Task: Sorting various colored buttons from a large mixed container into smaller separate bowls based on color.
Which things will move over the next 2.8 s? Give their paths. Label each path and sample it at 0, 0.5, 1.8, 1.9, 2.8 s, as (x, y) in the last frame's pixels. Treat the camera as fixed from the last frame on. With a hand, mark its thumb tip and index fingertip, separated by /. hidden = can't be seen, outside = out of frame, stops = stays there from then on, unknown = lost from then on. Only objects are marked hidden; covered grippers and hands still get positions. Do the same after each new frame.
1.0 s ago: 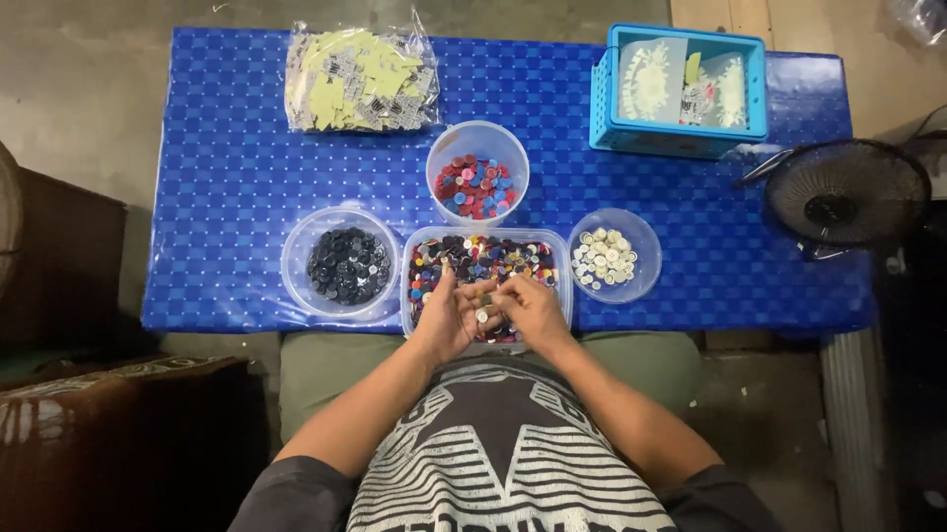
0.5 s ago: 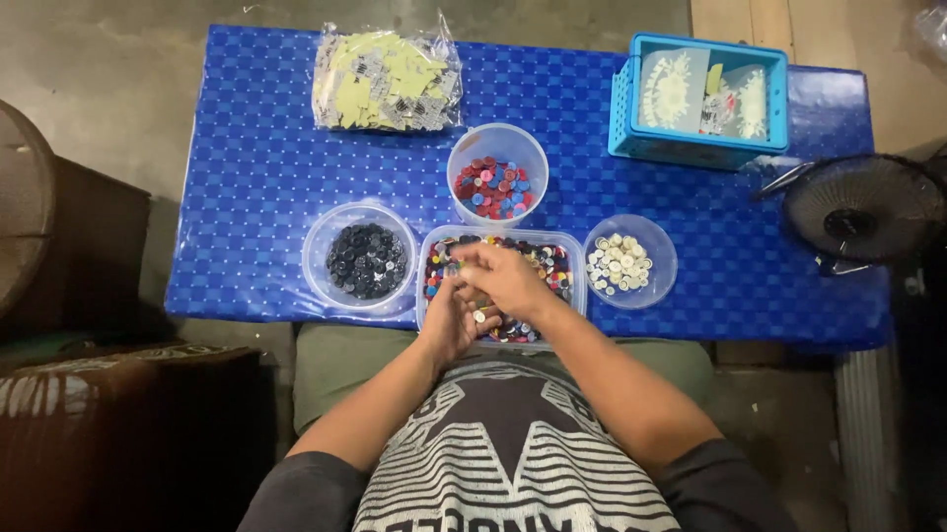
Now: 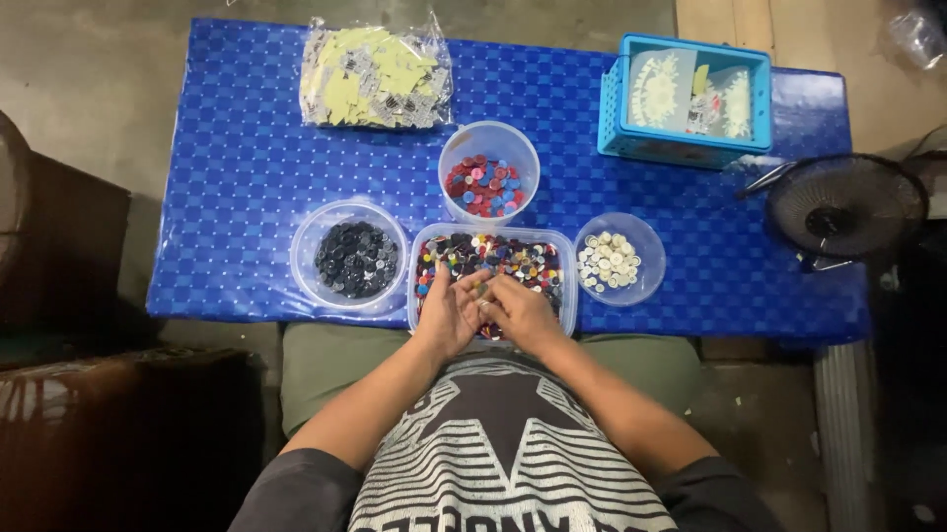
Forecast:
left hand: (439, 265)/(489, 272) (430, 260)/(486, 269) (496, 274)/(483, 268) (501, 274)/(496, 268) (472, 261)/(498, 274)
right hand: (478, 305)/(486, 302) (586, 281)/(591, 278) (515, 271)/(511, 262) (525, 271)/(516, 264) (535, 266)/(512, 266)

